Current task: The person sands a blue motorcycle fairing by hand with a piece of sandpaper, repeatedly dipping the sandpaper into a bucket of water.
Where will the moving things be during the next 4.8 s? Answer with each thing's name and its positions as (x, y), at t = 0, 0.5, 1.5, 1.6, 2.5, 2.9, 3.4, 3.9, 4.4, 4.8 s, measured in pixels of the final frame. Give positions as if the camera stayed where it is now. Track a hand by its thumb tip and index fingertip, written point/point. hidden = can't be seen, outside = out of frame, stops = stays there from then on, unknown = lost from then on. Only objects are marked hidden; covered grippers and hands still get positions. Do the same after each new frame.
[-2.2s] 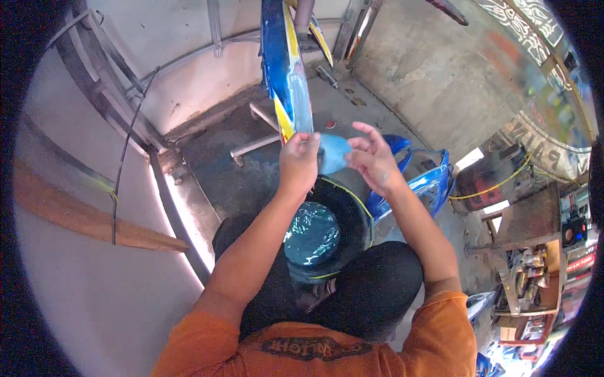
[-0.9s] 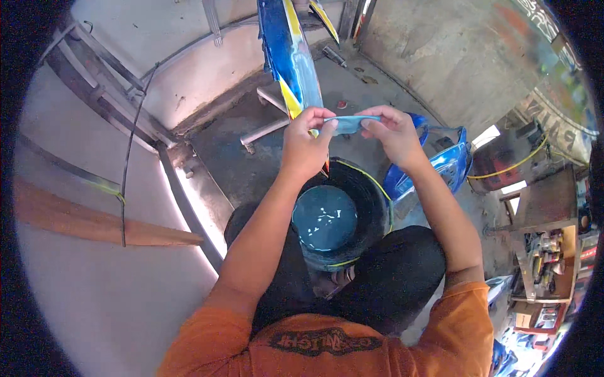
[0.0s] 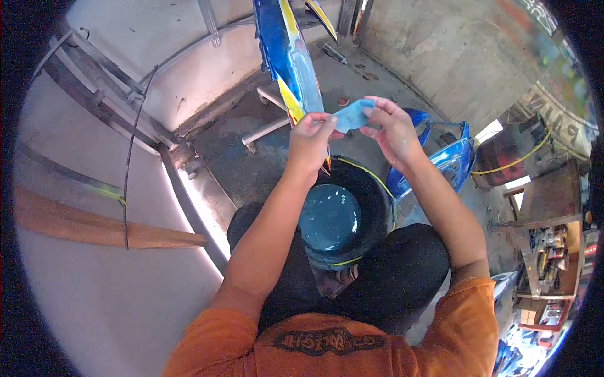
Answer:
left hand: (336, 120)/(333, 119) (344, 124)/(342, 124) (334, 119)/(335, 119) (334, 119)/(335, 119) (345, 128)/(345, 128) (345, 129)/(340, 127) (337, 122)/(335, 119) stops
right hand: (369, 109)/(365, 102) (361, 117)/(366, 103) (360, 129)/(347, 117) (361, 120)/(353, 107) (360, 118)/(357, 114) (360, 121)/(356, 115) (351, 128)/(348, 118) (353, 128)/(349, 118) (351, 130)/(348, 115) (351, 135)/(349, 112)

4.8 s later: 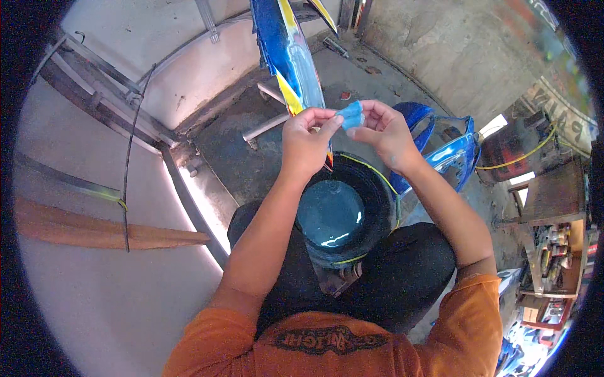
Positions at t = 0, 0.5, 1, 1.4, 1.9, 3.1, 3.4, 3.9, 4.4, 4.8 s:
light blue sandpaper: (351, 115) (348, 117) (338, 111) (342, 113) (342, 116) (360, 110) (332, 57) (288, 16) (281, 24) (283, 28)
left hand: (339, 120)/(334, 118) (335, 125)/(328, 121) (326, 118)/(321, 116) (330, 125)/(323, 123) (332, 125)/(327, 123) (294, 100)/(289, 96) (298, 106)/(294, 100) stops
right hand: (353, 131)/(351, 108) (354, 131)/(351, 110) (349, 125)/(344, 116) (346, 124)/(345, 117) (347, 126)/(345, 116) (364, 111)/(360, 108) (344, 66)/(339, 62) (301, 19)/(296, 12) (293, 31)/(284, 24) (298, 34)/(286, 28)

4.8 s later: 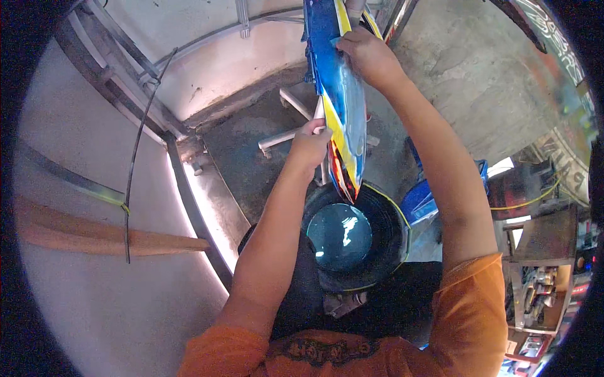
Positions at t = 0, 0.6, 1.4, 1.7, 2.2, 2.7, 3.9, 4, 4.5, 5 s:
light blue sandpaper: (336, 42) (346, 83) (361, 80) (350, 62) (354, 168) (351, 49) (348, 49) (346, 45) (353, 166) (351, 83)
right hand: (350, 53)/(339, 43) (364, 104)/(350, 88) (376, 92)/(368, 79) (364, 75)/(355, 63) (369, 185)/(358, 172) (363, 55)/(357, 44) (362, 59)/(356, 47) (355, 53)/(347, 41) (367, 183)/(356, 170) (366, 94)/(359, 81)

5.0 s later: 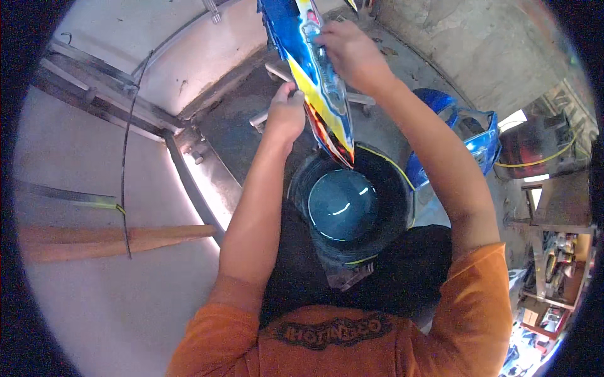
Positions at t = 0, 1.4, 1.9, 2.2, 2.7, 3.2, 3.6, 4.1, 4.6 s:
light blue sandpaper: (316, 41) hidden hidden hidden (356, 65) (311, 20) (346, 133) (365, 138) (300, 8)
left hand: (301, 92)/(303, 87) (307, 81)/(309, 81) (318, 55)/(295, 59) (325, 76)/(305, 66) (317, 68)/(304, 61) (299, 56)/(311, 66) (302, 56)/(309, 67) (331, 63)/(311, 60) (333, 87)/(310, 58)
right hand: (336, 50)/(324, 37) (352, 174)/(354, 168) (349, 178)/(350, 171) (359, 165)/(358, 161) (368, 72)/(363, 63) (331, 34)/(318, 23) (361, 151)/(348, 139) (382, 145)/(372, 138) (309, 16)/(304, 10)

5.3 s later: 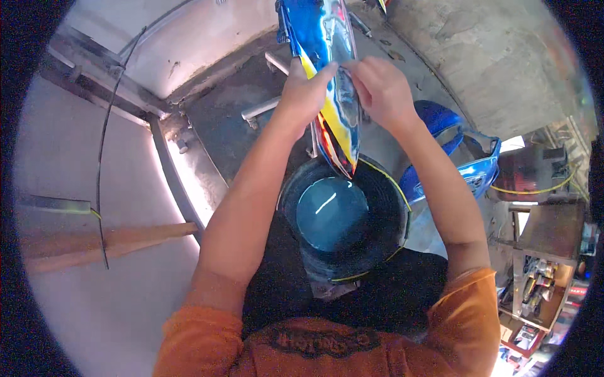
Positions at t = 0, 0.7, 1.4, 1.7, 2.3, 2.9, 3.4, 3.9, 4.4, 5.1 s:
light blue sandpaper: (343, 68) (345, 108) (345, 121) (342, 91) (348, 119) (341, 2) (369, 159) hidden hidden hidden
blue and yellow motorcycle fairing: (325, 53) (331, 52) (325, 50) (323, 51) (327, 46) (325, 49) (328, 55) (342, 69) (353, 86) (345, 113)
left hand: (333, 67)/(318, 60) (330, 65)/(308, 62) (326, 62)/(303, 63) (325, 64)/(303, 64) (338, 68)/(311, 61) (337, 74)/(313, 61) (324, 91)/(307, 74) (333, 148)/(292, 118) (341, 122)/(289, 96) (333, 116)/(278, 91)
right hand: (356, 91)/(348, 75) (359, 120)/(347, 104) (362, 133)/(348, 115) (353, 111)/(344, 93) (362, 134)/(348, 119) (339, 3)/outside (369, 163)/(368, 154) (345, 195)/(348, 198) (338, 181)/(336, 176) (322, 209)/(328, 202)

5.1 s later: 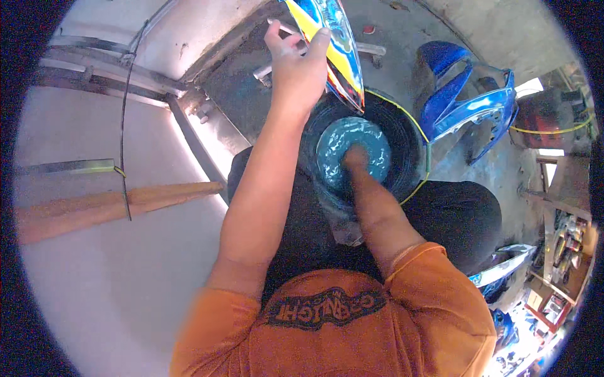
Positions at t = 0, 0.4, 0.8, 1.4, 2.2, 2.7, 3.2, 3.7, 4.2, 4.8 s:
light blue sandpaper: hidden hidden hidden hidden (383, 112) (400, 87) (408, 65) (423, 79) (364, 148) hidden
blue and yellow motorcycle fairing: (325, 15) outside stops
reddish-brown sanding disc: hidden hidden hidden (339, 121) (389, 87) (386, 77) (382, 73) (363, 58) (385, 81) (410, 75)
left hand: (327, 34)/(279, 28) (289, 20)/(263, 24) (300, 22)/(278, 24) (271, 16)/(253, 22) (380, 65)/(355, 96) (387, 60)/(387, 79) (368, 55)/(385, 54) (336, 43)/(362, 33) (373, 66)/(383, 64) (390, 69)/(384, 52)
right hand: (348, 155)/(354, 148) (346, 145)/(356, 139) (345, 154)/(351, 149) (344, 128)/(343, 129) (403, 98)/(398, 93) (413, 88)/(400, 81) (432, 95)/(421, 75) (451, 85)/(436, 78) (422, 79)/(407, 60) (432, 70)/(426, 62)

